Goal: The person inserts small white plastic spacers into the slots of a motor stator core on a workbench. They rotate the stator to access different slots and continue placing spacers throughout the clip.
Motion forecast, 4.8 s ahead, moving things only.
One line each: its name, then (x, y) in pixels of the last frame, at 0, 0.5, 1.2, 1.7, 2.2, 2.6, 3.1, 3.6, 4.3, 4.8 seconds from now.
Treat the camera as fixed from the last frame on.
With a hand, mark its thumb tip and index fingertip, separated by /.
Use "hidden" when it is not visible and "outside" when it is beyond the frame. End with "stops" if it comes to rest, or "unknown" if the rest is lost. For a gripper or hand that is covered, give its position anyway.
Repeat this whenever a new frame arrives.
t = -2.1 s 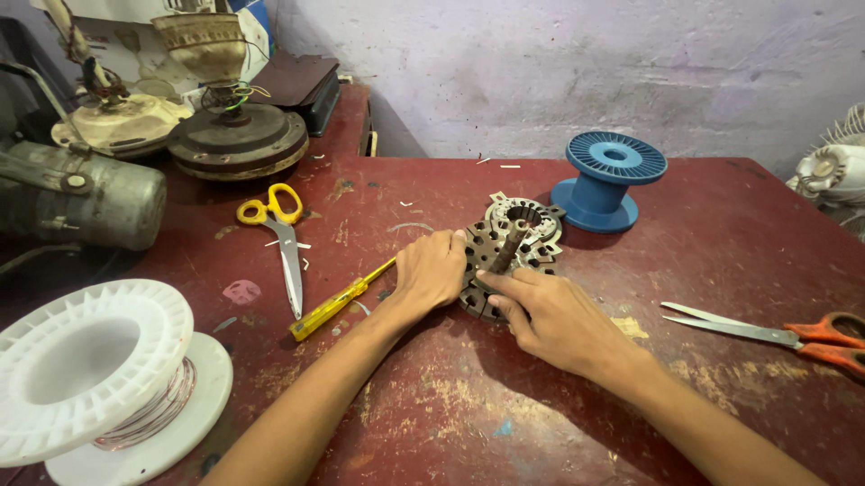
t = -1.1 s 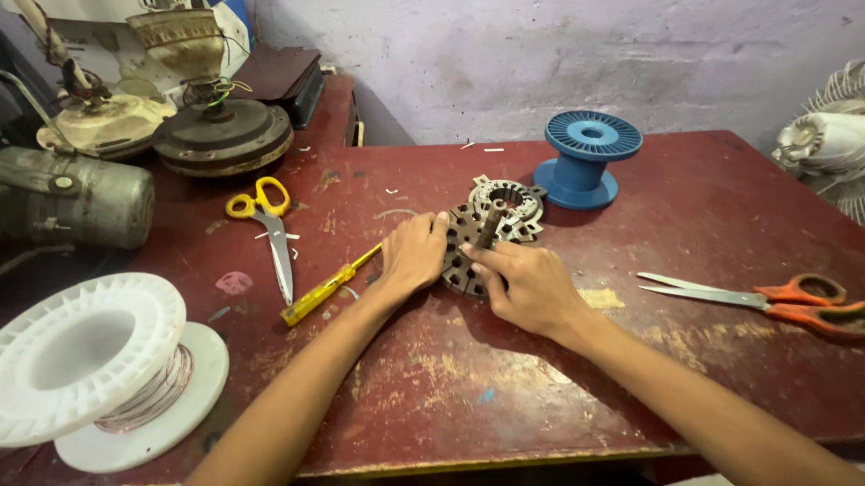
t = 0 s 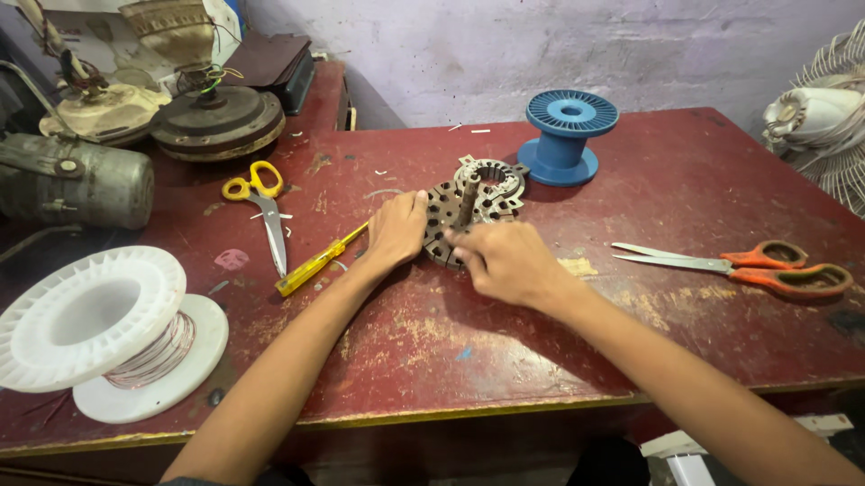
right hand: (464, 250)/(448, 232) (474, 246)/(455, 234) (473, 249)/(454, 238) (465, 256)/(444, 247) (481, 251)/(465, 252) (468, 248)/(447, 236) (454, 241)/(443, 233) (464, 238)/(448, 221) (456, 231)/(444, 211) (464, 248)/(454, 224)

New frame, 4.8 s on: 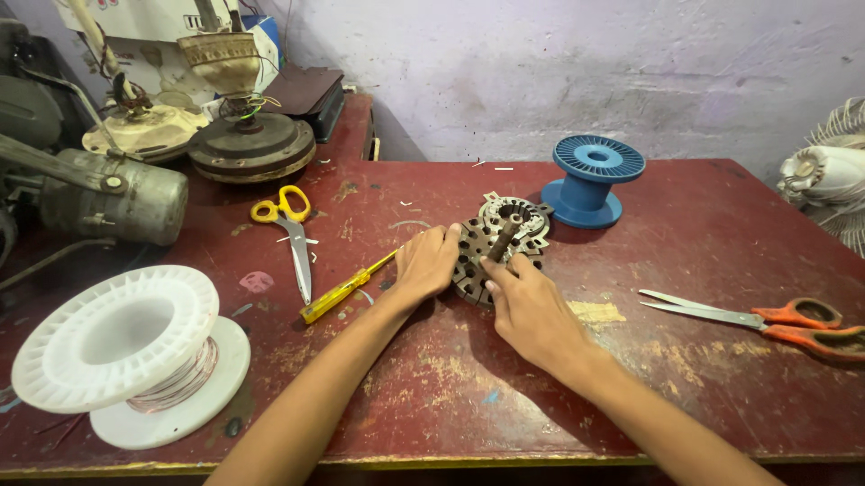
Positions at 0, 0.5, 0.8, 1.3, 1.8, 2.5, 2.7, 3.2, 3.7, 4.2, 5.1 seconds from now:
right hand: (494, 285)/(484, 259) (484, 287)/(487, 246) (482, 282)/(489, 262) (472, 273)/(479, 277) (485, 275)/(481, 249) (517, 281)/(475, 254) (523, 283)/(486, 259) (525, 280)/(484, 259) (518, 282)/(486, 260) (532, 301)/(493, 270) (510, 305)/(487, 267)

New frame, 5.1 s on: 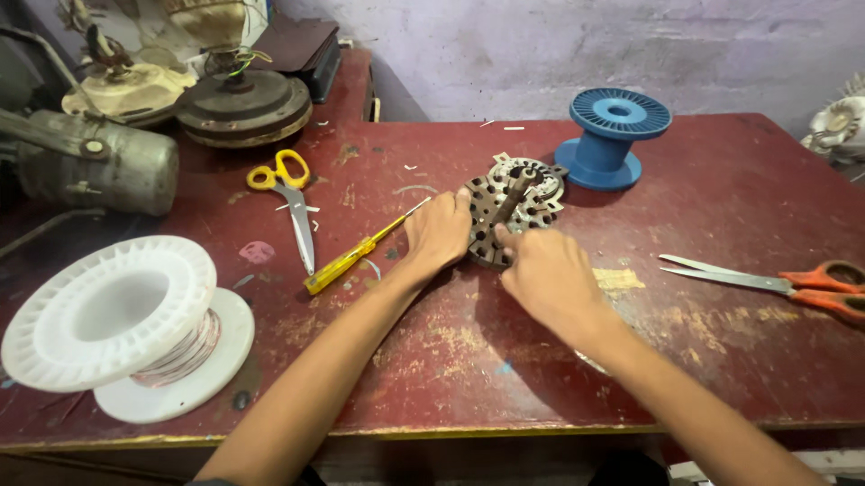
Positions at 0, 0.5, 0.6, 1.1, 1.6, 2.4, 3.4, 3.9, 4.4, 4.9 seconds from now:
right hand: (525, 277)/(500, 238) (523, 278)/(496, 237) (538, 282)/(510, 249) (531, 296)/(505, 257) (528, 281)/(502, 242) (537, 278)/(506, 238) (551, 289)/(513, 245) (538, 265)/(509, 229) (523, 276)/(492, 238) (512, 293)/(488, 248)

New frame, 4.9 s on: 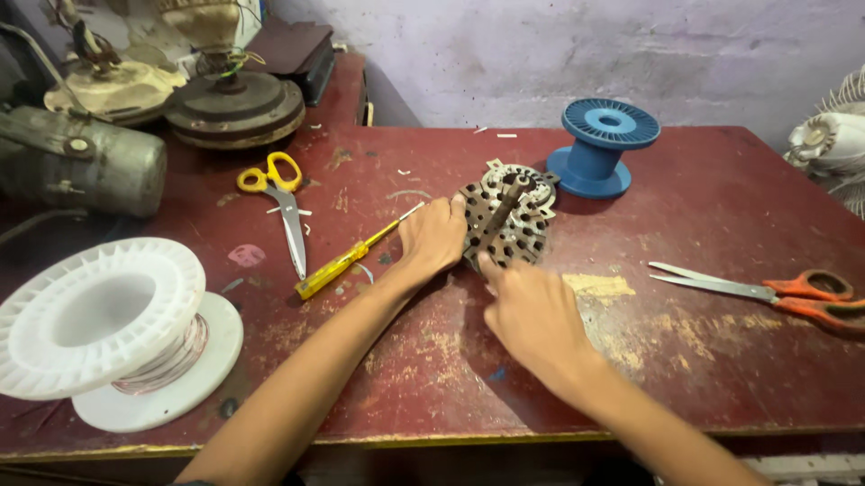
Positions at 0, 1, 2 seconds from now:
right hand: (504, 296)/(481, 251) (494, 281)/(485, 236) (526, 291)/(479, 262)

